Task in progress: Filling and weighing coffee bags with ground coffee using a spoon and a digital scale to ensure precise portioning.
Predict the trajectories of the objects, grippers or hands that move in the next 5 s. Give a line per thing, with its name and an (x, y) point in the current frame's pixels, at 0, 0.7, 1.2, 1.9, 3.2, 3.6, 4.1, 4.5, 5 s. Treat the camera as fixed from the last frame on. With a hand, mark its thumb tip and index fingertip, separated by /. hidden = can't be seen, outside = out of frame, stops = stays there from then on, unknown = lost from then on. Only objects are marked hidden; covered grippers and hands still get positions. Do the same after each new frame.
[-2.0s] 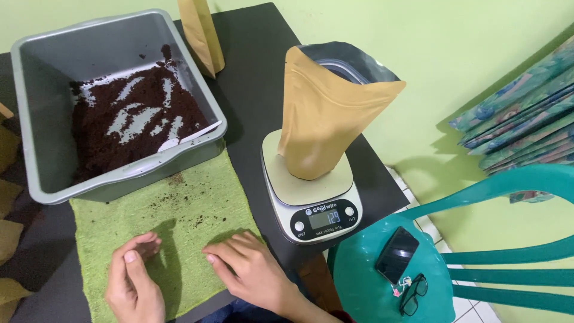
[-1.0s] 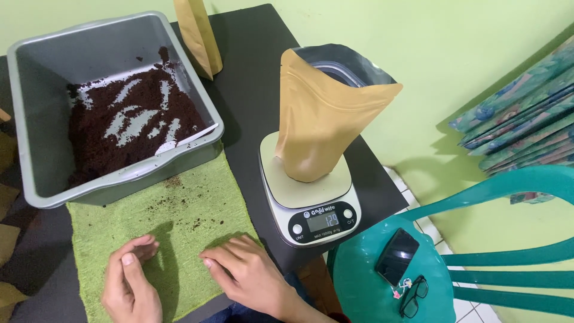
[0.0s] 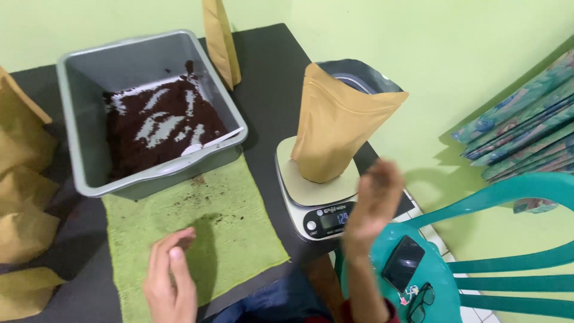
open kraft paper coffee pouch: (341, 121) (340, 108) (167, 44) (72, 30) (76, 31) (73, 34) (129, 50) (157, 64) (123, 50)
white plastic spoon: (208, 144) (208, 144) (199, 148) (188, 153) hidden (174, 123) (215, 60) (173, 1) outside
left hand: (176, 249)/(186, 230) (211, 168)/(203, 133) (220, 158)/(65, 76) (122, 102)/(1, 59) (124, 103)/outside (123, 104)/(1, 65) (153, 120)/(78, 72) (162, 134)/(107, 83) (148, 121)/(75, 80)
right hand: (365, 176)/(375, 162) (351, 141)/(363, 156) (180, 122)/(179, 99) (199, 149)/(207, 143) (182, 129)/(184, 127) (181, 121)/(184, 121) (236, 61)/(234, 63) outside/(204, 4) outside

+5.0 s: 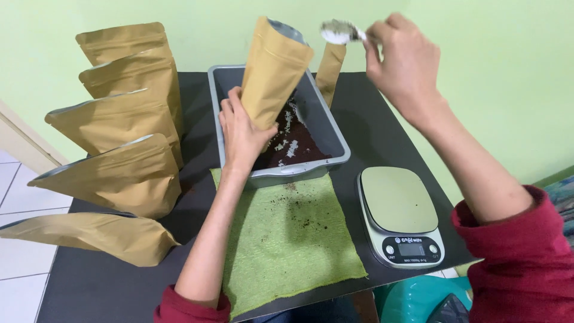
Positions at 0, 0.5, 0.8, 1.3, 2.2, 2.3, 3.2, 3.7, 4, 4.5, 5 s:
open kraft paper coffee pouch: (274, 74) (271, 67) (271, 67) (285, 80) (283, 57) (321, 74) (337, 195) (356, 195) (446, 159) stops
white plastic spoon: (352, 34) (293, 149) (298, 143) (361, 46) (312, 160) (313, 159) (319, 157) stops
left hand: (276, 130)/(242, 90) (275, 123)/(237, 82) (275, 123)/(237, 83) (280, 135)/(252, 92) (305, 120)/(244, 70) (330, 153)/(271, 96) (313, 215)/(314, 209) (296, 232)/(300, 218) (301, 238)/(304, 222) (300, 237)/(302, 223) (296, 235)/(298, 225)
right hand: (366, 44)/(369, 47) (304, 147)/(305, 147) (310, 140)/(306, 144) (378, 49)/(372, 57) (321, 149)/(317, 148) (330, 154)/(327, 152) (362, 215)/(358, 213) (379, 210)/(380, 209) (453, 186)/(463, 201) (450, 218)/(475, 214) (326, 264)/(323, 257)

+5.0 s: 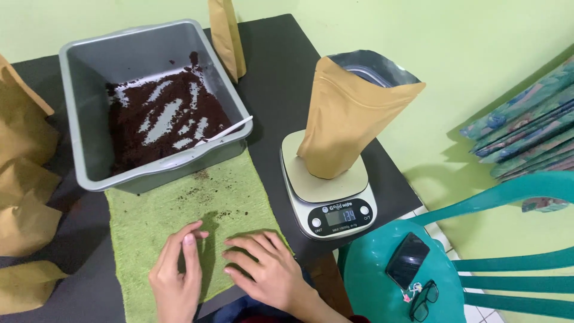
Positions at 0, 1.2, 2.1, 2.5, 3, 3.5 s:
open kraft paper coffee pouch: (350, 115) (350, 115) (338, 123) (174, 153) (136, 23) (135, 36)
white plastic spoon: (222, 134) (222, 134) (222, 134) (221, 135) (220, 136) (196, 127)
left hand: (192, 239)/(199, 225) (190, 236)/(196, 223) (231, 246)/(204, 207) (224, 216)/(86, 165) (153, 108)/(57, 46) (160, 111)/(89, 59)
right hand: (225, 267)/(225, 257) (231, 263)/(228, 255) (362, 140)/(360, 163) (205, 214)/(229, 225) (219, 132)/(221, 128) (213, 117)/(217, 116)

